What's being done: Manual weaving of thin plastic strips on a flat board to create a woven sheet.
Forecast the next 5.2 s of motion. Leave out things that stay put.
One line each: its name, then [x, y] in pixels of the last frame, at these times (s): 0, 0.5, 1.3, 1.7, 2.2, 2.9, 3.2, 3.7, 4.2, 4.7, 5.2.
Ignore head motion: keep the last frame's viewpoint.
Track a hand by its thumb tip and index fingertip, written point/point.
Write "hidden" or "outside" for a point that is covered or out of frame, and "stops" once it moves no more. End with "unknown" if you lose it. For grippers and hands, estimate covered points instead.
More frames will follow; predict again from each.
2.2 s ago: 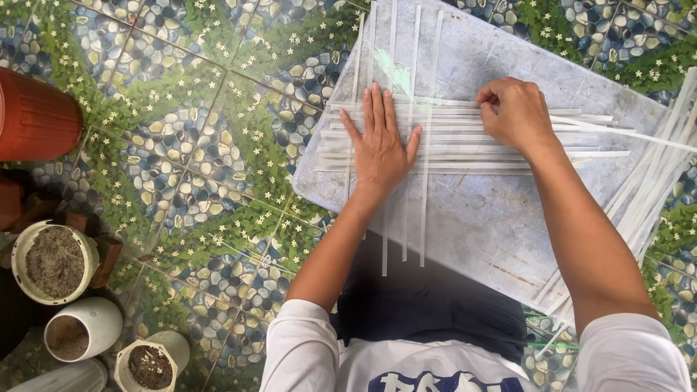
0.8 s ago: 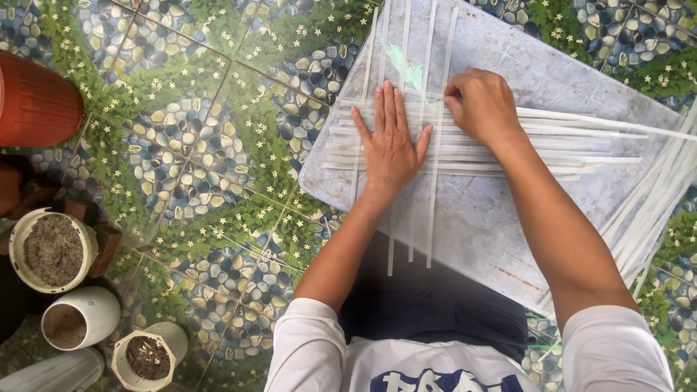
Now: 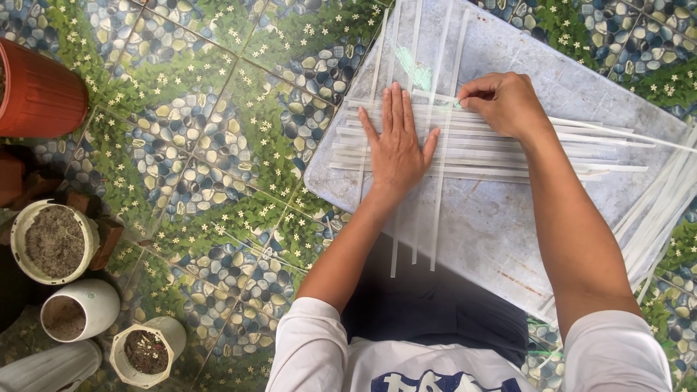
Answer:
translucent white plastic strip: [558, 121] [550, 128] [533, 100] [531, 102] [532, 97] [532, 97] [532, 97] [513, 89] [518, 103] [517, 98] [516, 81]
left hand: [438, 129]/[402, 91] [429, 125]/[383, 93] [423, 123]/[376, 97] [422, 123]/[378, 96] stops
right hand: [469, 104]/[461, 96] [456, 98]/[453, 86] [449, 96]/[442, 91] [402, 88]/[401, 86] [402, 81]/outside [392, 53]/[384, 9] [396, 84]/[388, 41] [392, 90]/[386, 51] [396, 87]/[386, 64] [398, 78]/[390, 56] [411, 82]/[410, 71]

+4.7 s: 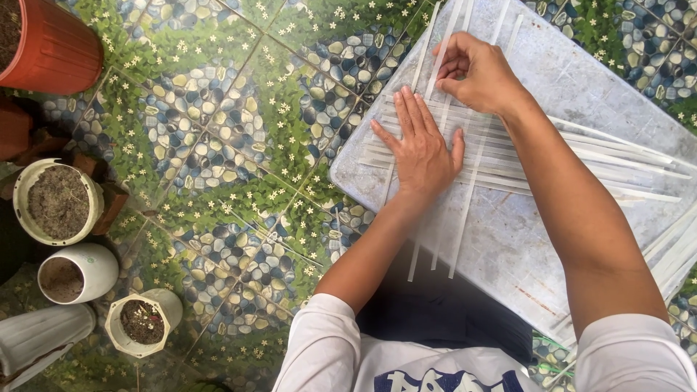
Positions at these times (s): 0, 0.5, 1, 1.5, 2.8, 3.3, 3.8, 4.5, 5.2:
translucent white plastic strip: [562, 123] [560, 104] [556, 128] [551, 110] [552, 127] [564, 129] [544, 133] stops
left hand: [459, 130]/[417, 97] [456, 130]/[416, 96] [456, 132]/[415, 98] [457, 131]/[417, 97] [451, 134]/[427, 94] [452, 135]/[432, 96] [452, 139]/[435, 101] stops
right hand: [442, 85]/[438, 60] [452, 91]/[453, 79] [452, 89]/[453, 92] [449, 90]/[449, 86] [492, 97]/[485, 79] [477, 157]/[493, 109] [494, 137]/[488, 113] [510, 150]/[514, 128] [503, 145]/[506, 126]

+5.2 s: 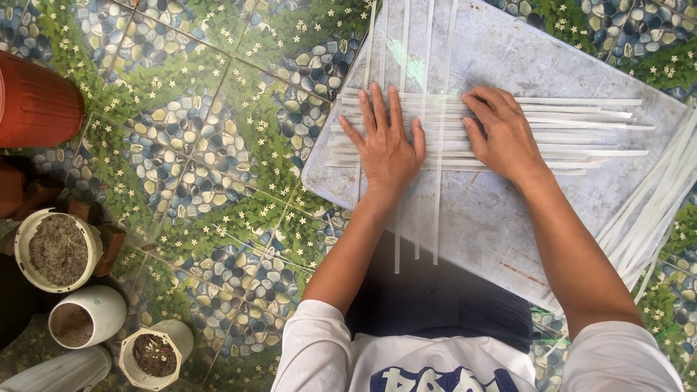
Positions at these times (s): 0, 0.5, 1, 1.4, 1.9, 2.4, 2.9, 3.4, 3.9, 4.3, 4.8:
translucent white plastic strip: [501, 100] [517, 96] [506, 99] [505, 98] [504, 97] [496, 99] [489, 83] stops
left hand: [415, 123]/[393, 88] [414, 122]/[391, 88] [413, 121]/[391, 89] [414, 120]/[391, 89] [413, 121]/[391, 88] [416, 121]/[392, 90] [413, 122]/[389, 85] [422, 126]/[399, 84] [475, 182]/[476, 144] [441, 156]/[423, 117] [433, 103]/[410, 64]
right hand: [466, 119]/[464, 99] [458, 124]/[466, 91] [440, 138]/[459, 98] [441, 140]/[459, 98] [439, 139]/[459, 97] [434, 148]/[454, 102] [573, 204]/[616, 163] [593, 275]/[633, 242] [587, 271]/[595, 250] [609, 286]/[595, 258] [600, 284]/[598, 273]

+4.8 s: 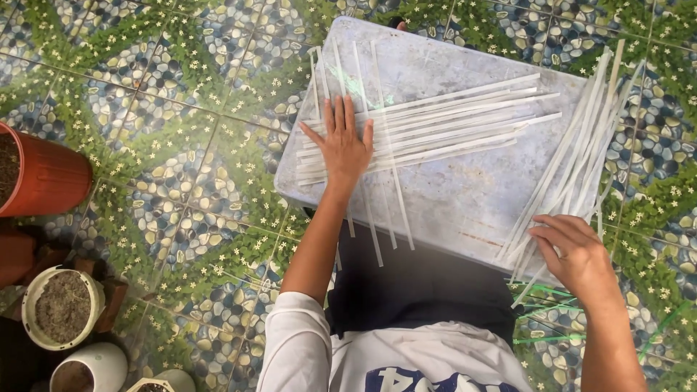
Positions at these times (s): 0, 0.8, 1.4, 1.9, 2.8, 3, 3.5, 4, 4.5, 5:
translucent white plastic strip: [577, 180] [624, 169] [497, 97] [488, 94] [481, 94] [474, 91] [459, 88] [457, 90] [453, 87] [447, 88]
right hand: [539, 242]/[533, 231] [642, 202]/[641, 193] [429, 88]/[419, 85] [424, 91]/[416, 88] [413, 92]/[406, 91] [406, 94]/[398, 92] [388, 97]/[389, 94] [395, 95]/[390, 87] [393, 91]/[389, 83] [393, 94]/[385, 89]

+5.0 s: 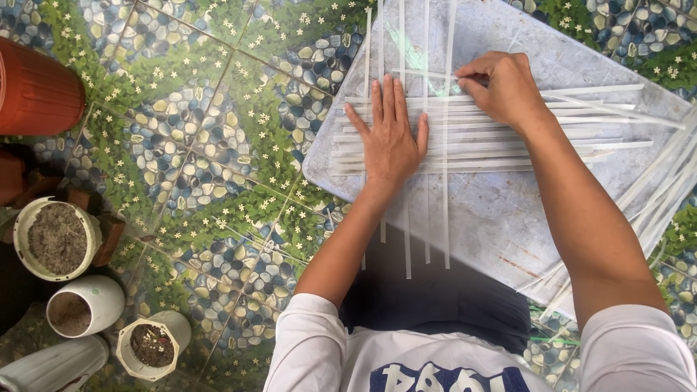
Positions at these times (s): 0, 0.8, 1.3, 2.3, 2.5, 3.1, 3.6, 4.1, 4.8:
translucent white plastic strip: [546, 94] [544, 95] [540, 98] [525, 87] [519, 86] [507, 84] [499, 78] [493, 78] [500, 80]
left hand: [424, 117]/[394, 80] [425, 118]/[391, 80] [419, 116]/[390, 83] [412, 116]/[394, 89] [412, 115]/[393, 89] [413, 116]/[392, 90] [412, 116]/[392, 91] [411, 114]/[396, 86] [414, 118]/[379, 84]
right hand: [469, 83]/[460, 73] [458, 84]/[458, 71] [469, 85]/[466, 84] [388, 71]/[383, 63] [388, 68]/[380, 60] [375, 70]/[369, 61] [374, 71]/[371, 64] [410, 80]/[403, 68] [440, 81]/[431, 68]

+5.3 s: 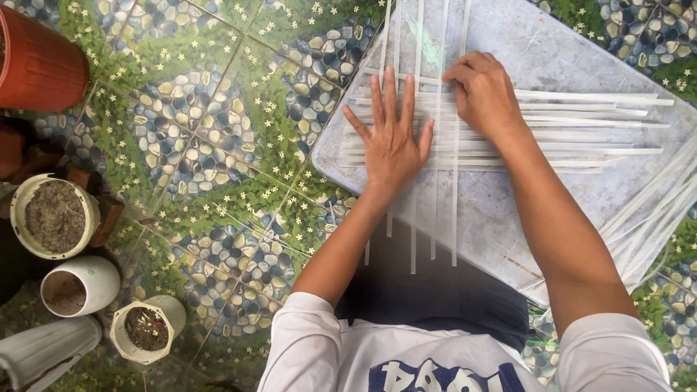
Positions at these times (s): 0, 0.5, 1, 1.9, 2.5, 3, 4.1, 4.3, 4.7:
left hand: [431, 120]/[409, 76] [429, 120]/[397, 80] [428, 122]/[403, 80] [429, 123]/[403, 83] [428, 122]/[403, 82] [428, 122]/[404, 82] [420, 127]/[404, 90] stops
right hand: [459, 82]/[447, 79] [445, 84]/[431, 79] [446, 93]/[429, 90] [479, 105]/[470, 87] [471, 100]/[458, 89] [467, 109]/[476, 75] [444, 134]/[467, 83] [487, 122]/[526, 76] [508, 126]/[540, 89]

